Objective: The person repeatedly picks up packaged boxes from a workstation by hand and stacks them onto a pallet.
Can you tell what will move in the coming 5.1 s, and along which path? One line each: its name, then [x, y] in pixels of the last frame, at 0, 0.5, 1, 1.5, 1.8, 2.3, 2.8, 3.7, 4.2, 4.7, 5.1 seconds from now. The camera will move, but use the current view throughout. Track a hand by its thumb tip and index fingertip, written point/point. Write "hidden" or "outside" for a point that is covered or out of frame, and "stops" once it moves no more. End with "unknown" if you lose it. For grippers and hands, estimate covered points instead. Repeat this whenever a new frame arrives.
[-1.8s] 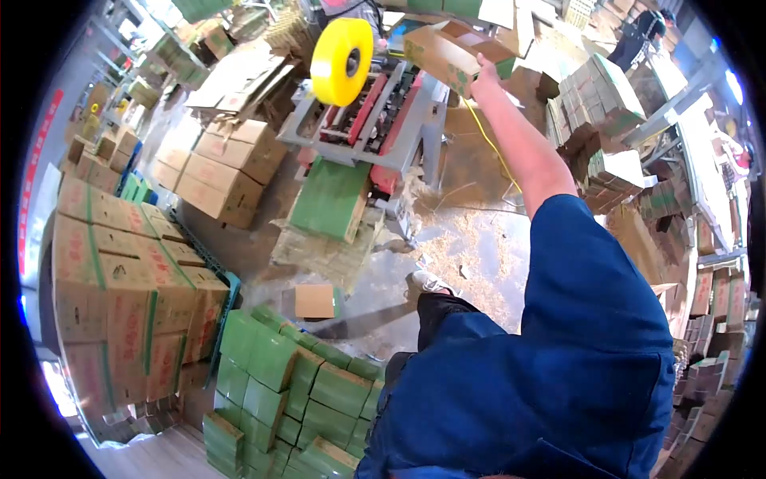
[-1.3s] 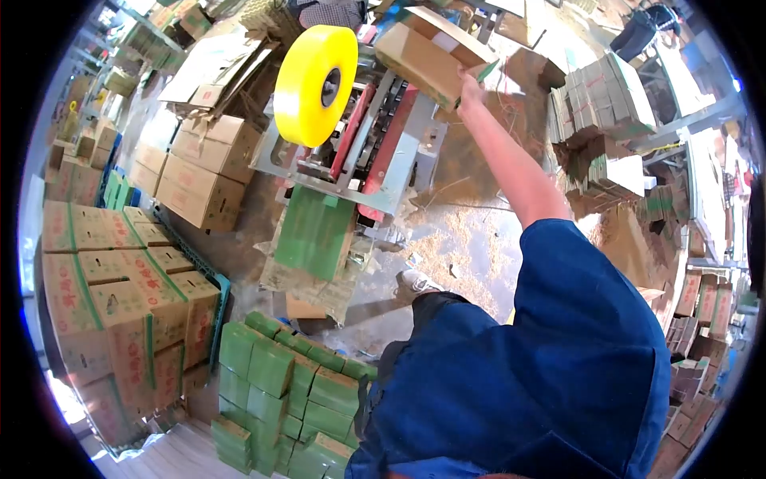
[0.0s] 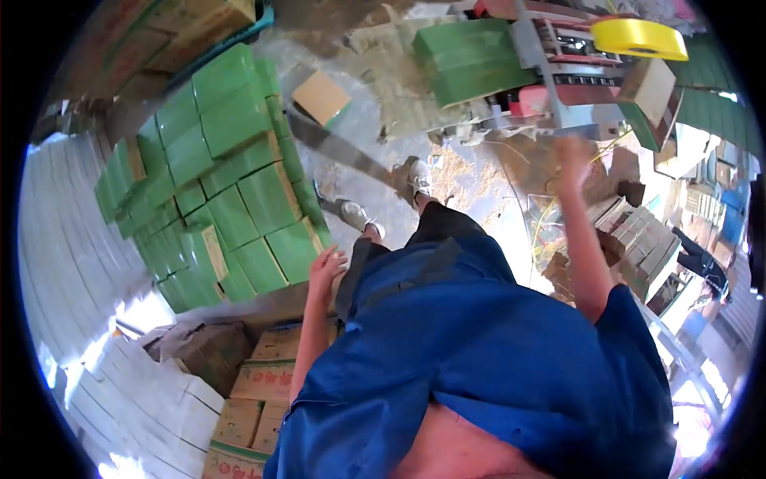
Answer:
green and tan box: [321, 98] [321, 98] [321, 98] [331, 96] [338, 144] [254, 261] [222, 331] [190, 329] [168, 321] [125, 266] [139, 249]
green and tan box: [473, 61] [473, 61] [507, 78] [474, 62] [444, 43] [267, 169] [263, 195] [265, 282] [197, 261] [139, 250] [156, 237]
left hand: [333, 254]/[332, 245] [328, 187]/[330, 181] [326, 110]/[320, 119] [339, 109]/[338, 111] [341, 174]/[343, 170] [283, 295]/[281, 276] [249, 346]/[250, 331] [203, 344]/[207, 338] [178, 337]/[181, 330] [136, 283]/[124, 282] [146, 265]/[136, 265]
right hand: [566, 140]/[562, 142] [493, 106]/[486, 118] [533, 118]/[539, 112] [507, 87]/[506, 84] [490, 69]/[475, 75] [310, 158]/[303, 153] [274, 174]/[278, 170] [278, 283]/[273, 255] [205, 267]/[196, 239] [148, 257]/[131, 254] [173, 246]/[160, 230]

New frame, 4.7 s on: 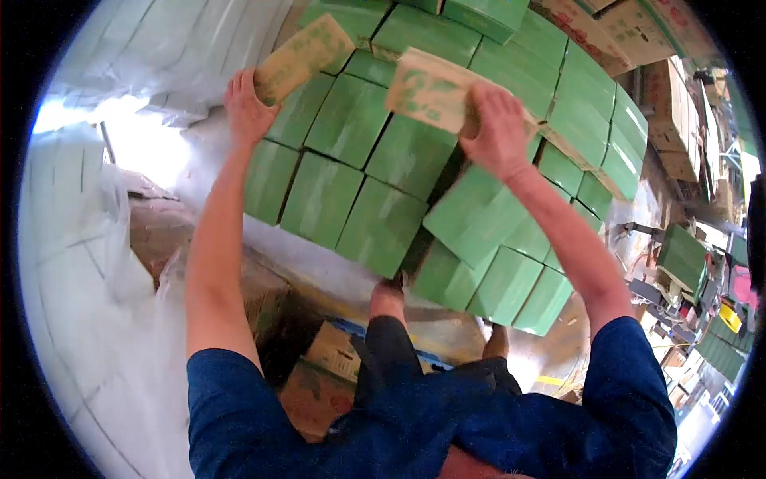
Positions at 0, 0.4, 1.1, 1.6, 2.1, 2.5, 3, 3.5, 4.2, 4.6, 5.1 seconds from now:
green and tan box: [302, 59] [311, 73] [320, 57] stops
green and tan box: [455, 96] [407, 104] [403, 82] stops
green and tan box: [476, 213] [476, 213] [476, 213] [479, 210] [496, 134] [492, 126] stops
green and tan box: [682, 257] [682, 257] [682, 257] [682, 257] [682, 257] [682, 257] [682, 257] [672, 253] [677, 255] [650, 265] [570, 183]
green and tan box: hidden hidden hidden hidden hidden hidden hidden [692, 291] [696, 271] [683, 289] [619, 232]
left hand: [280, 105]/[259, 75] [295, 104]/[274, 83] [388, 137]/[375, 125] [447, 224]/[431, 211] [477, 129]/[468, 112] [576, 283]/[573, 267] [697, 275]/[688, 261] [687, 268]/[685, 251] [688, 268]/[685, 243] [666, 276]/[659, 252] [576, 185]/[562, 164]
right hand: [471, 133]/[473, 86] [430, 151]/[456, 116] [495, 160]/[514, 146] [520, 202]/[526, 190] [521, 171]/[521, 168] [639, 317]/[636, 315] [689, 309]/[680, 309] [692, 295]/[686, 293] [695, 284]/[686, 283] [675, 304]/[672, 298] [610, 247]/[602, 245]

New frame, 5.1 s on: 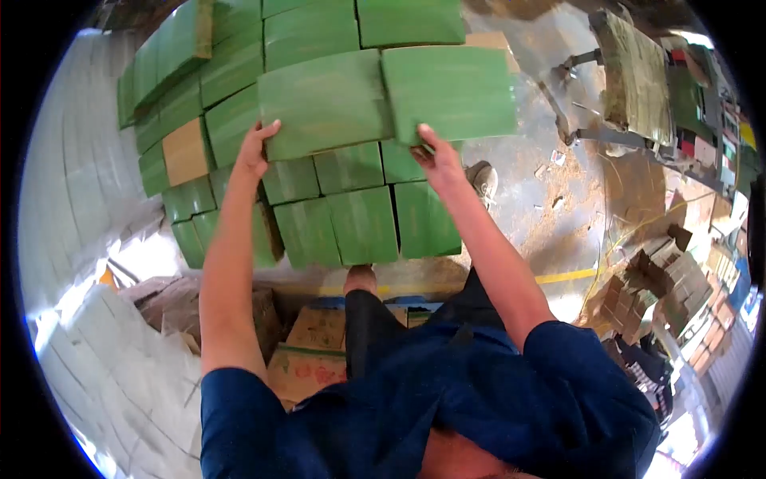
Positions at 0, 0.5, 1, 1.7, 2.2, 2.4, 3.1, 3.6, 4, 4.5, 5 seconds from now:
green and tan box: [449, 93] [416, 66] stops
green and tan box: [685, 98] [685, 98] [685, 98] [683, 95] [657, 81] [642, 82] [367, 254] [185, 251] [173, 221] [164, 223] [172, 218]
green and tan box: hidden hidden hidden hidden [691, 102] [685, 99] [628, 107] [251, 236] [208, 206] [202, 206] [201, 206]
left hand: [280, 126]/[274, 113] [370, 144]/[377, 100] [490, 112]/[490, 76] [669, 83]/[655, 78] [643, 69]/[631, 68] [621, 67]/[615, 67] [337, 297]/[329, 272] [175, 279]/[172, 268] [165, 240]/[157, 241] [163, 239]/[156, 253] [169, 226]/[157, 230]
right hand: [426, 127]/[423, 130] [479, 97]/[490, 96] [614, 162]/[613, 158] [699, 137]/[684, 136] [684, 112]/[672, 112] [671, 120]/[677, 109] [642, 140]/[627, 130] [262, 227]/[259, 193] [214, 192]/[205, 174] [219, 203]/[209, 172] [215, 204]/[208, 174]

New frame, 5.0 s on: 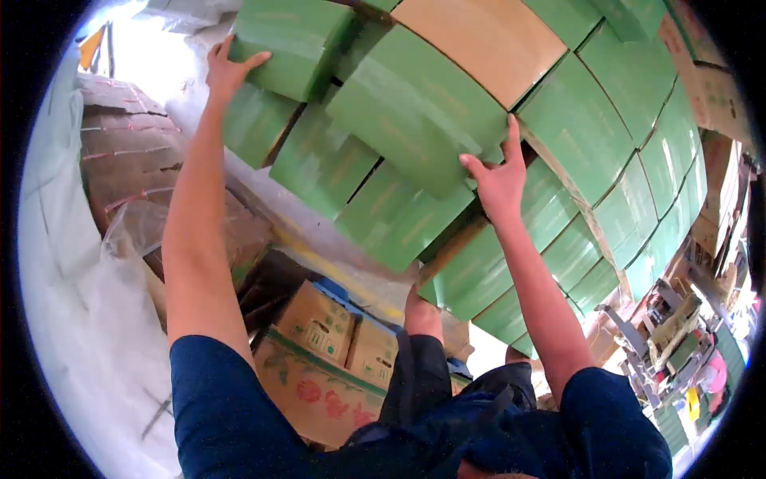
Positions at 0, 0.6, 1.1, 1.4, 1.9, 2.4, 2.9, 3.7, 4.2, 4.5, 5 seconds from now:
green and tan box: [290, 46] [293, 41] [306, 14] stops
green and tan box: [416, 110] [408, 97] [427, 81] stops
green and tan box: hidden hidden [692, 360] [692, 360] [686, 356] [585, 365] [568, 248] [537, 182] stops
green and tan box: hidden hidden hidden [688, 370] [679, 353] [644, 367] [618, 326] [585, 264] [586, 258] stops
left hand: [262, 49]/[226, 33] [290, 58]/[250, 56] [551, 321]/[558, 298] [673, 347]/[668, 321] [673, 347]/[670, 335] [541, 368]/[519, 338] [521, 244]/[490, 189] [548, 248]/[527, 237] [540, 280]/[527, 273] [592, 352]/[585, 333] [616, 379]/[610, 360]
right hand: [467, 155]/[512, 113] [453, 145]/[496, 99] [608, 365]/[611, 362] [674, 378]/[665, 378] [671, 364]/[669, 356] [645, 386]/[652, 365] [640, 327]/[646, 296] [596, 272]/[596, 276] [643, 343]/[641, 335] [679, 376]/[673, 370] [662, 383]/[662, 372]

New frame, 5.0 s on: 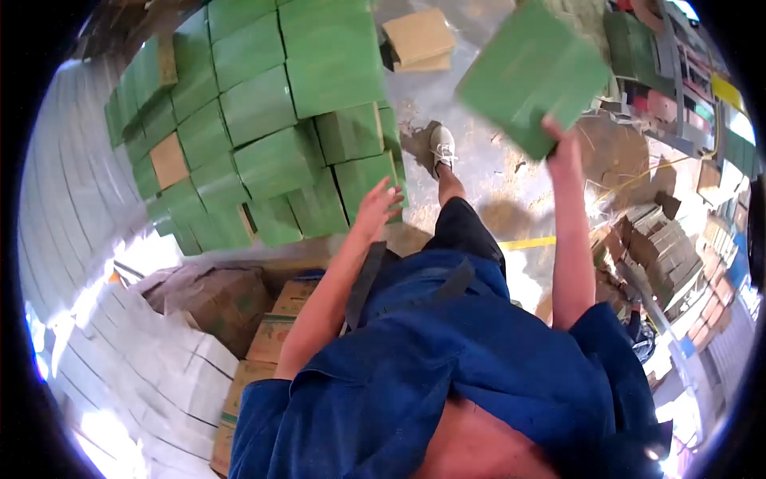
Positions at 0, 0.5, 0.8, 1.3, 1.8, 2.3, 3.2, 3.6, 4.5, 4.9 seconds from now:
green and tan box: [533, 78] [336, 147] [347, 141] [334, 132] stops
green and tan box: [634, 50] [634, 50] [634, 50] [634, 50] [525, 25] [504, 69] [179, 277] [182, 252] [173, 244] [173, 244]
green and tan box: hidden hidden hidden hidden [632, 49] [599, 38] [209, 250] [206, 249] [198, 242] [194, 235]
left hand: [394, 192]/[390, 179] [349, 178]/[363, 178] [335, 176]/[335, 179] [375, 174]/[377, 177] [523, 20]/[525, 28] [456, 76]/[449, 65] [174, 281]/[174, 275] [191, 257]/[194, 260] [193, 252]/[192, 253] [198, 259]/[198, 258]
right hand: [545, 115]/[549, 100] [350, 137]/[341, 114] [384, 130]/[398, 117] [455, 128]/[467, 119] [641, 67]/[628, 73] [621, 61]/[607, 60] [211, 243]/[200, 227] [214, 233]/[202, 224] [213, 226]/[215, 215] [278, 209]/[280, 203]

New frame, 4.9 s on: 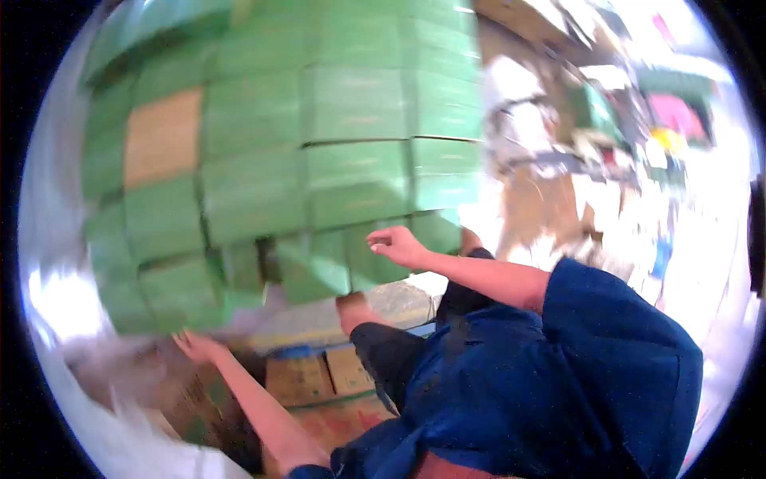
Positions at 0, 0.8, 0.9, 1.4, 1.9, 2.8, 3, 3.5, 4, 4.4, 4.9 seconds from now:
green and tan box: [594, 113] [596, 109] [595, 109] [570, 169] [282, 308] [265, 260] stops
green and tan box: hidden [613, 123] [612, 122] [598, 125] [413, 281] [359, 264] [362, 247] [399, 229] stops
green and tan box: hidden hidden hidden hidden [602, 121] [602, 121] [602, 121] [602, 121] [585, 110] [516, 214] [456, 224]
left hand: [185, 328]/[178, 328] [575, 110]/[565, 103] [576, 115]/[565, 104] [543, 207]/[509, 177] [268, 343]/[243, 332] [305, 294]/[305, 284] [312, 278]/[310, 271] [466, 218]/[455, 211] [571, 114]/[554, 101] [493, 235]/[469, 220] [442, 252]/[413, 240]
right hand: [375, 246]/[371, 240] [612, 145]/[611, 148] [611, 137]/[601, 142] [607, 151]/[594, 147] [456, 253]/[427, 223] [392, 238]/[395, 237] [395, 230]/[395, 229] [550, 161]/[553, 154] [591, 122]/[597, 114] [539, 220]/[524, 200] [473, 245]/[467, 226]

